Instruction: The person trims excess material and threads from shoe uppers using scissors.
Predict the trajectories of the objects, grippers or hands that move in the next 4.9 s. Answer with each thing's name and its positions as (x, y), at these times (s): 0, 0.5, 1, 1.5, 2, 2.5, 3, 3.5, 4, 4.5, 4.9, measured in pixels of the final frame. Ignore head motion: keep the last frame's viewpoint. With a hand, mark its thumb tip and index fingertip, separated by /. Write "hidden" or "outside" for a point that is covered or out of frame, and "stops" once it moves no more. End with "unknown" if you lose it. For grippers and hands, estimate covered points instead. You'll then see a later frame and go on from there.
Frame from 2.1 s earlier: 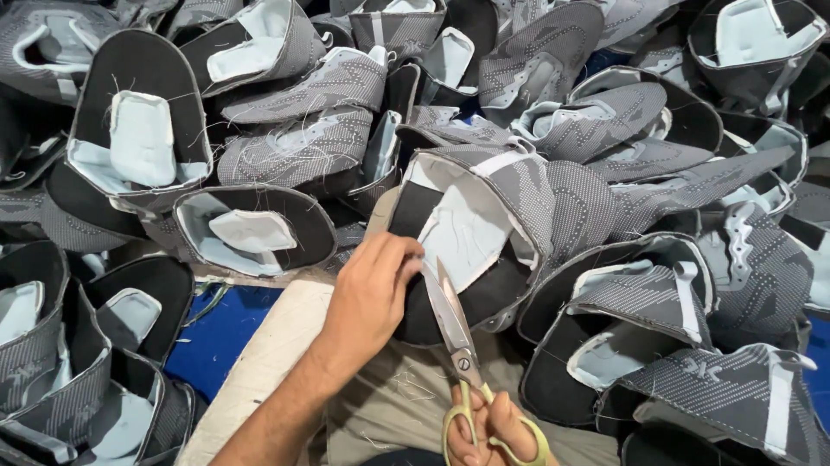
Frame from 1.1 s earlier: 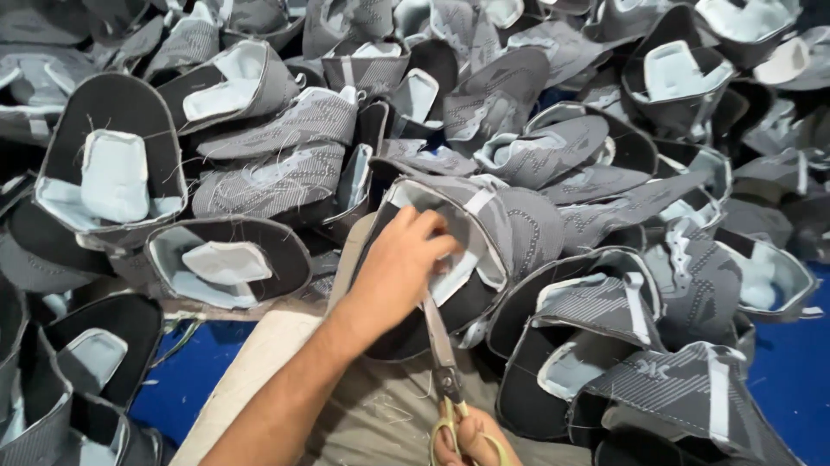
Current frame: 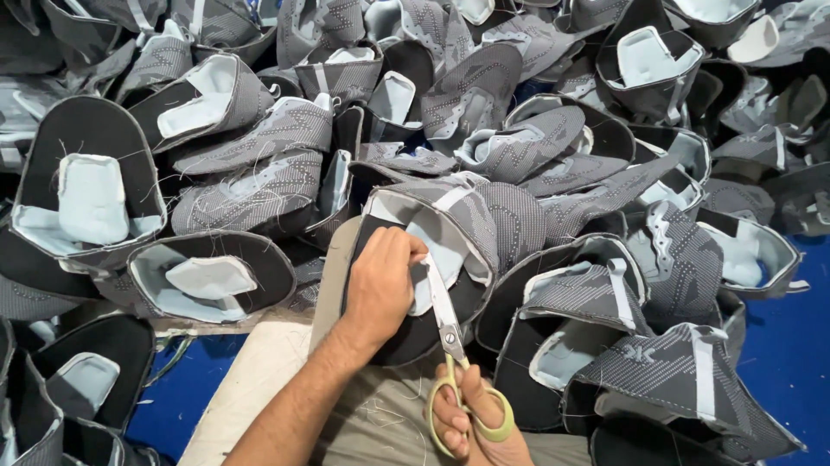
scissors with yellow handles: (450, 339) (467, 352) (457, 338) (460, 355) (455, 361) (445, 366) (449, 374) (453, 372) (447, 373) (450, 372) (456, 371)
left hand: (418, 255)/(416, 253) (434, 259)/(425, 253) (432, 257)/(416, 255) (422, 256)/(410, 251) (375, 247)/(373, 244) (440, 262)/(430, 244) (379, 246)/(360, 211) (371, 278)/(345, 234) (315, 202)/(271, 170) (391, 257)/(365, 226) (373, 286)/(370, 258)
right hand: (477, 370)/(449, 393) (479, 383)/(461, 406) (487, 362)/(452, 387) (489, 393)/(450, 394) (476, 398)/(447, 402) (453, 401)/(443, 418) (453, 412)/(445, 422) (453, 412)/(442, 413) (444, 410)/(434, 410) (439, 413)/(442, 421) (431, 434)/(477, 404)

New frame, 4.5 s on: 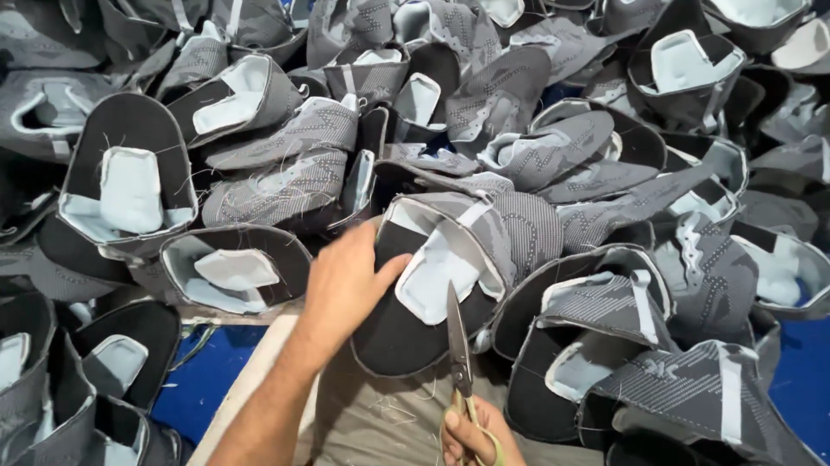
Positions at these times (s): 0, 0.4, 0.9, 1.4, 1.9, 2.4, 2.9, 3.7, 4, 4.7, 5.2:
scissors with yellow handles: (462, 375) (467, 374) (460, 338) (472, 342) (490, 361) (469, 385) (472, 376) (469, 407) (489, 401) (478, 420) (495, 423)
grey knit shoe upper: (434, 281) (427, 277) (432, 281) (437, 278) (407, 270) (405, 271) (401, 283) (401, 267) (404, 267) (410, 264) (415, 267)
left hand: (406, 258)/(382, 226) (387, 285)/(385, 257) (398, 293)/(395, 263) (397, 298)/(396, 262) (354, 259)/(345, 228) (419, 273)/(379, 218) (400, 311)/(402, 282) (396, 323)/(400, 312) (404, 339)/(403, 321) (406, 349)/(398, 350) (405, 346)/(399, 340)
right hand: (449, 416)/(452, 424) (440, 435)/(487, 408) (431, 372)/(484, 363) (446, 366)/(498, 368) (460, 395)/(495, 401) (447, 418)/(459, 417) (457, 415)/(455, 411) (452, 441)/(496, 436) (462, 438)/(494, 442) (454, 465)/(509, 450) (467, 445)/(516, 444)

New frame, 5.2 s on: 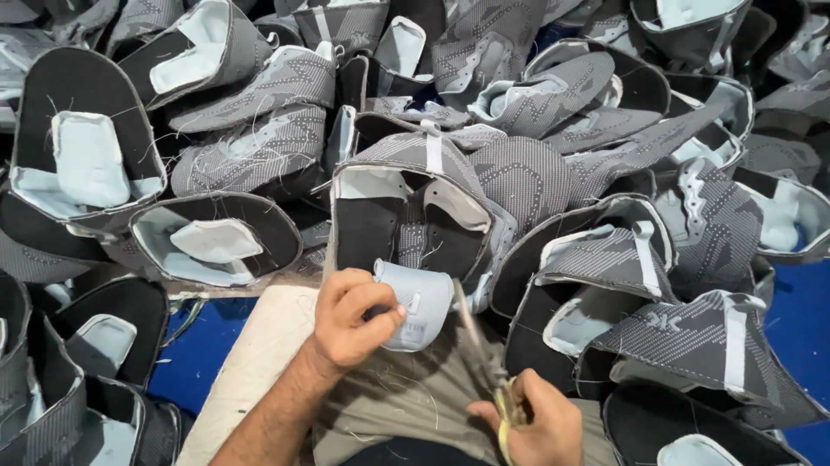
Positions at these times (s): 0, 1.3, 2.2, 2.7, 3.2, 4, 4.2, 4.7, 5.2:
scissors with yellow handles: (498, 386) (446, 378) (450, 381) (460, 373) (500, 368) (505, 374) (482, 371) (435, 361) (473, 363)
grey knit shoe upper: (410, 230) (427, 227) (430, 231) (427, 232) (423, 236) (438, 231) (440, 231) (433, 228) (424, 227)
left hand: (402, 315)/(395, 309) (359, 271)/(359, 267) (362, 269)/(359, 273) (364, 275)/(359, 280) (368, 261)/(341, 220) (428, 330)/(429, 312) (389, 283)/(375, 249) (375, 245)/(364, 246) (380, 282)/(369, 253)
right hand: (470, 407)/(519, 406) (479, 432)/(440, 417) (500, 431)/(446, 420) (473, 397)/(451, 398) (519, 421)/(472, 361) (469, 399)/(480, 392) (450, 401)/(463, 386) (471, 406)/(426, 396) (486, 417)/(463, 404)

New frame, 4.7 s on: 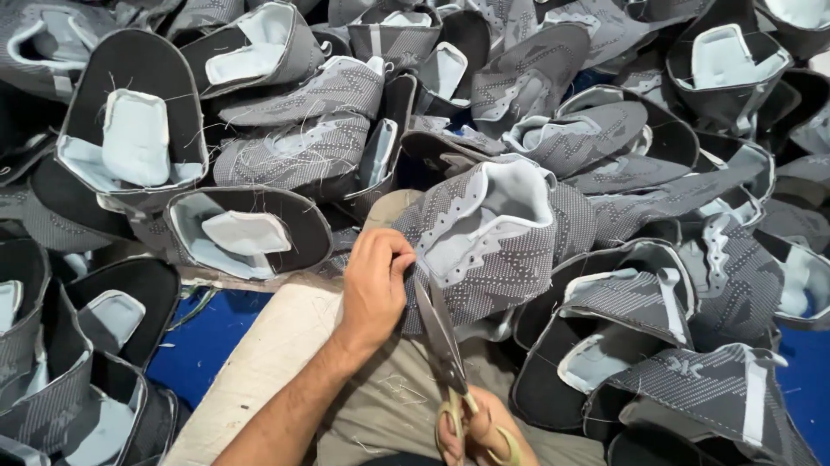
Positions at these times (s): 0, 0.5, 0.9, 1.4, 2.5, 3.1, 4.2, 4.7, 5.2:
scissors with yellow handles: (454, 375) (489, 382) (462, 392) (463, 384) (497, 367) (489, 388) (500, 360) (495, 367) (391, 306)
grey knit shoe upper: (451, 148) (451, 148) (451, 148) (451, 148) (451, 148) (451, 148) (501, 150) (332, 42) (279, 103)
grey knit shoe upper: (383, 150) (383, 150) (383, 150) (383, 150) (383, 150) (383, 150) (383, 150) (379, 143) (375, 134)
left hand: (413, 253)/(402, 253) (416, 290)/(411, 260) (422, 273)/(417, 269) (392, 258)/(372, 228) (449, 290)/(424, 222) (430, 292)/(429, 284) (461, 143)/(470, 116) (280, 121)/(254, 103) (195, 162)/(167, 147)
right hand: (491, 425)/(438, 410) (500, 438)/(473, 422) (498, 449)/(458, 437) (500, 437)/(443, 403) (472, 397)/(474, 399) (458, 416)/(496, 388) (474, 390)/(481, 370) (464, 392)/(473, 371) (445, 331)/(373, 333)

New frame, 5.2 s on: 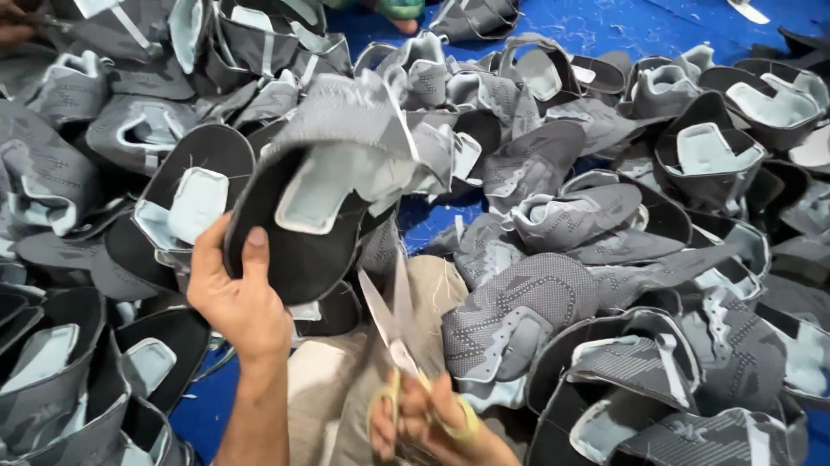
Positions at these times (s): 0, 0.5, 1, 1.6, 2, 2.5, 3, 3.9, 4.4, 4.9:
scissors with yellow handles: (401, 355) (371, 347) (413, 297) (499, 447) (506, 441) (507, 434) (488, 395) (491, 405) (490, 435) (493, 411)
grey knit shoe upper: (324, 188) (235, 199) (287, 209) (482, 293) (478, 291) (481, 295) (484, 295) (483, 299) (474, 325) (471, 329)
grey knit shoe upper: (394, 210) (390, 202) (441, 221) stops
left hand: (259, 229)/(241, 218) (237, 270)/(235, 250) (268, 294)/(244, 234) (428, 318)/(431, 277) (485, 327)/(467, 280) (473, 302)/(471, 299) (452, 290)/(451, 290) (492, 292)/(493, 288) (466, 300)/(467, 295) (455, 300)/(464, 282)
right hand: (448, 378)/(384, 382) (403, 369)/(368, 384) (418, 320)/(407, 347) outside outside outside (533, 418)/(479, 440) (518, 436)/(481, 454) outside (514, 445)/outside

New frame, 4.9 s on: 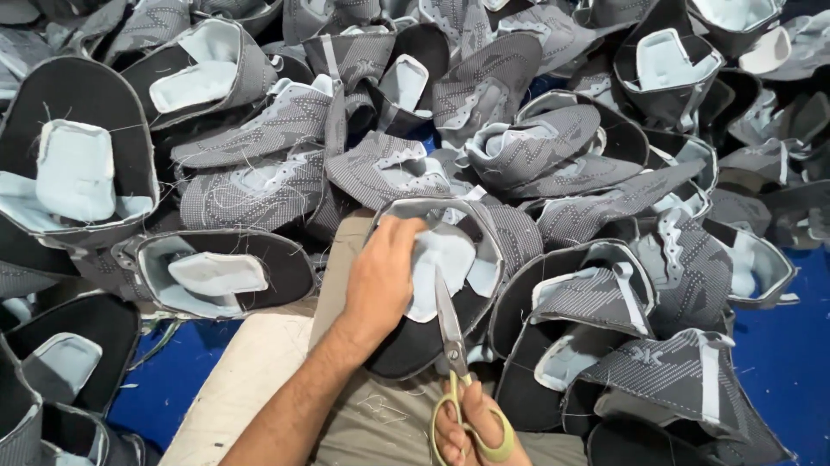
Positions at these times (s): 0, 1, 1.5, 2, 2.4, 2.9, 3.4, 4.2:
scissors with yellow handles: (454, 355) (474, 338) (473, 328) (457, 354) (450, 348) (436, 380) (433, 373) (481, 394)
grey knit shoe upper: (428, 282) (426, 283) (424, 282) (432, 283) (421, 280) (426, 282) (426, 282) (427, 222)
left hand: (407, 251)/(417, 231) (433, 259)/(426, 255) (431, 260)/(421, 255) (416, 255)/(415, 252) (414, 254)/(410, 252) (296, 208)/(293, 205) (313, 216)/(314, 221) (393, 244)/(409, 231)
right hand: (476, 385)/(451, 410) (508, 364)/(477, 396) (497, 353)/(479, 383) (490, 387)/(463, 414) (486, 374)/(445, 393) (455, 420)/(440, 440) (451, 409)/(437, 427) (484, 450)/(455, 429)

